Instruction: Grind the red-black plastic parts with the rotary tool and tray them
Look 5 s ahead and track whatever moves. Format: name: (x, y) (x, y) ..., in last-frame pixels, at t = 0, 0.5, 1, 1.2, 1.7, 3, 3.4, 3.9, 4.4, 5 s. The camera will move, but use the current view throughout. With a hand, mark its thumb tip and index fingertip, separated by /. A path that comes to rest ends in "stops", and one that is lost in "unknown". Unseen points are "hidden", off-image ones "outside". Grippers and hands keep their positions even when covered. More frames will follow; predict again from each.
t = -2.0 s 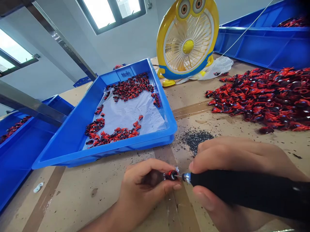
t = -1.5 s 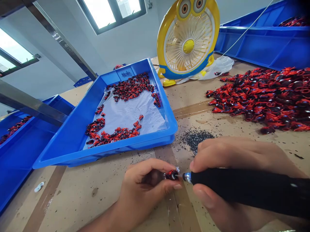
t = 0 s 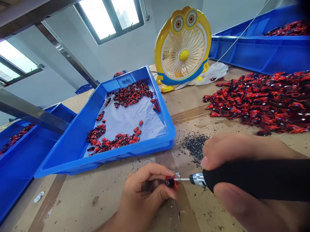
black rotary tool: (249, 179) (250, 191) (242, 195) (240, 199) (238, 201) (236, 200) (234, 197) (234, 196) (234, 196) (246, 186)
left hand: (181, 185)/(174, 179) (186, 189)/(174, 180) (186, 192)/(176, 184) (185, 192)/(178, 185) (185, 192)/(179, 186) (185, 193)/(179, 186) (185, 193)/(178, 186) (185, 193)/(178, 186) (185, 194)/(178, 186) (187, 191)/(182, 184)
right hand: (197, 174)/(204, 169) (199, 184)/(211, 183) (202, 186)/(208, 188) (201, 191)/(203, 194) (184, 219)/(198, 195) (183, 201)/(196, 191) (200, 190)/(201, 191) (195, 187)/(196, 188) (197, 187)/(199, 187) (221, 185)/(210, 174)

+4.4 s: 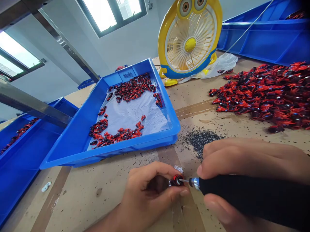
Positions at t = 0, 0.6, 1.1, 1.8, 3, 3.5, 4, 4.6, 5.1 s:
black rotary tool: (247, 195) (265, 186) (258, 191) (250, 198) (256, 190) hidden hidden (243, 188) (243, 183)
left hand: (189, 190)/(182, 181) (192, 186)/(186, 179) (190, 186)/(183, 179) (192, 185)/(181, 182) (188, 180)/(180, 178) (186, 182)/(184, 177) (185, 179)/(178, 175) (181, 178)/(180, 178) (182, 180)/(181, 178)
right hand: (204, 183)/(206, 184) (235, 183)/(220, 171) unknown

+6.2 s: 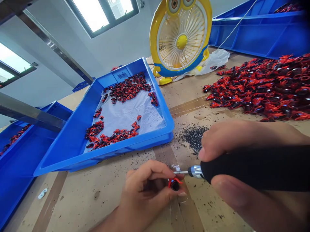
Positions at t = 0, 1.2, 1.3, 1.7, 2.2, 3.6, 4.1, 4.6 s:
black rotary tool: (249, 168) (300, 151) (302, 154) (250, 152) (213, 144) hidden hidden (254, 182)
red-black plastic part: (174, 184) (169, 176) (148, 168) hidden hidden hidden hidden hidden
red-black plastic part: hidden hidden hidden hidden hidden (137, 114) (151, 179) (166, 179)
left hand: (183, 185)/(174, 182) (179, 183)/(167, 174) (153, 165)/(147, 157) (238, 65)/(225, 71) (160, 65)/(165, 65) (140, 117)/(142, 109) (157, 185)/(164, 167) (163, 184)/(174, 170)
right hand: (203, 185)/(205, 160) (211, 159)/(215, 159) (212, 168)/(213, 164) (169, 156)/(160, 138) (160, 147)/(156, 134) unknown

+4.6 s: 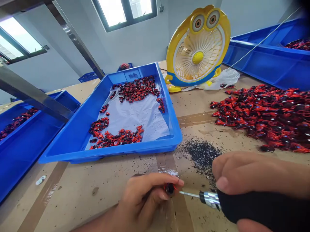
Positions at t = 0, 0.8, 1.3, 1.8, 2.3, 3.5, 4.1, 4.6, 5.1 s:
black rotary tool: (259, 210) (241, 208) (232, 207) (232, 205) (234, 208) (253, 201) (258, 206) (251, 211) (245, 211)
red-black plastic part: (170, 188) (175, 189) (175, 190) (175, 190) (175, 191) (174, 190) (171, 192) (175, 195) (178, 195)
left hand: (167, 192)/(179, 182) (175, 196)/(188, 181) (175, 196)/(187, 183) (176, 197)/(189, 183) (173, 193)/(188, 184) (172, 195)/(184, 187) (171, 197)/(175, 187) (172, 199)/(181, 189) (173, 196)/(183, 191)
right hand: (241, 217)/(220, 188) (198, 231)/(203, 191) (207, 207)/(205, 195) (202, 208)/(200, 193) (198, 205)/(200, 195) (232, 209)/(223, 184) (242, 217)/(221, 189) (229, 213)/(217, 197) (223, 218)/(216, 200)

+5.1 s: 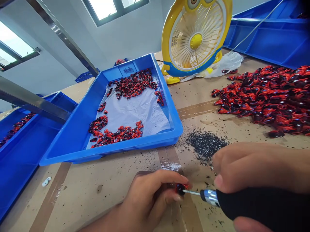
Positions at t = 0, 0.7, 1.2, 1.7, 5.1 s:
black rotary tool: (259, 206) (244, 202) (243, 198) (240, 198) (236, 153)
left hand: (177, 189)/(186, 184) (180, 194)/(194, 184) (177, 192)/(192, 182) (175, 188)/(189, 179) (130, 102)/(126, 97)
right hand: (233, 216)/(223, 194) (198, 202)/(207, 195) (196, 195)/(207, 189) (193, 196)/(201, 188) (190, 185)/(192, 171)

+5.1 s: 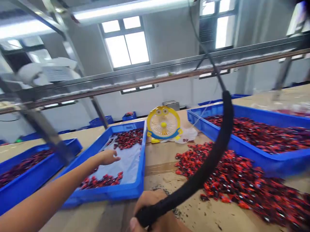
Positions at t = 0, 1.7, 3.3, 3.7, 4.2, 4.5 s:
black rotary tool: (162, 208) (160, 216) (151, 212) (153, 212) (152, 213) (150, 214)
red-black plastic part: hidden (115, 206) (128, 215) (129, 216) (129, 217) (130, 219)
left hand: (120, 156)/(119, 152) (113, 204)/(126, 194) (131, 216)/(134, 209) (133, 220)/(134, 207) (131, 219)/(136, 209) (131, 221)/(138, 211)
right hand: (126, 225)/(134, 220) (144, 215)/(147, 212) (143, 211)/(148, 206) (141, 214)/(144, 205) (137, 217)/(141, 209) (134, 216)/(139, 210)

